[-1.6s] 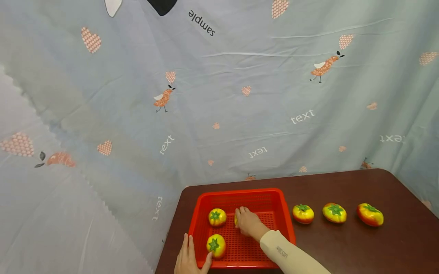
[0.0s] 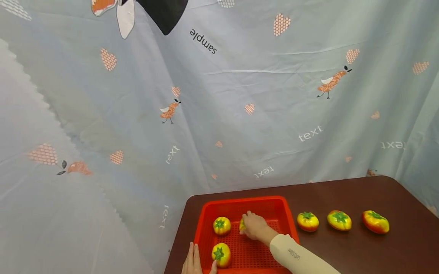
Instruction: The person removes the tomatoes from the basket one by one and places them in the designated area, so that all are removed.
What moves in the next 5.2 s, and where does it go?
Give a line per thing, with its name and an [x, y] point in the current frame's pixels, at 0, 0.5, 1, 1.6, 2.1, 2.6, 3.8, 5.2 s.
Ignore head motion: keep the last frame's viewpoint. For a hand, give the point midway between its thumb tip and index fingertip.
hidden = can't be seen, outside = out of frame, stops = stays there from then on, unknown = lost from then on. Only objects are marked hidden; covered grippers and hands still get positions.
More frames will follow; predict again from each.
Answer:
yellow-red tomato with green stem: [247, 226] [254, 202] [298, 204] [318, 237] [315, 250] [313, 250] [310, 249] [309, 248]
right hand: [232, 222] [241, 200] [284, 200] [304, 233] [300, 244] [298, 244] [296, 243] [266, 209]

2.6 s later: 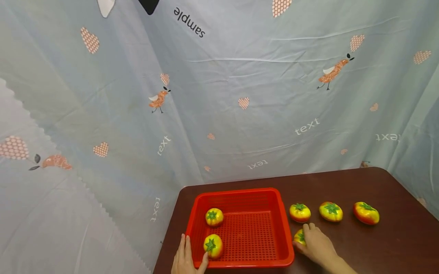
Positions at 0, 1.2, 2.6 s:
right hand: [289, 235] [287, 234] [258, 201]

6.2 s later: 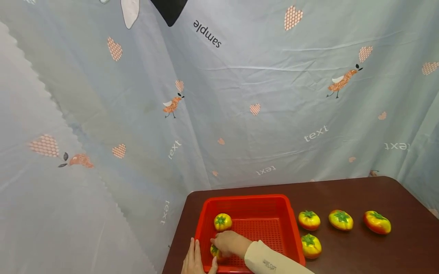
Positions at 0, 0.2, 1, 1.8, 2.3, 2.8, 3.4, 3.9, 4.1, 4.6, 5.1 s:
yellow-red tomato with green stem: [219, 252] [225, 244] [255, 209] [333, 228] [339, 243] [341, 249] stops

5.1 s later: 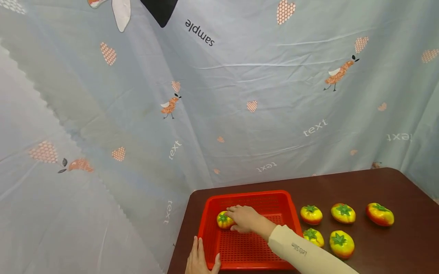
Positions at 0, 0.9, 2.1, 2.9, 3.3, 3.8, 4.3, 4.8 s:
yellow-red tomato with green stem: [225, 220] [225, 220] [224, 220] [224, 213] [255, 178] [351, 180] [385, 234] [381, 241]
right hand: [219, 220] [214, 220] [214, 219] [215, 212] [243, 180] [338, 183] [370, 233] [366, 240]

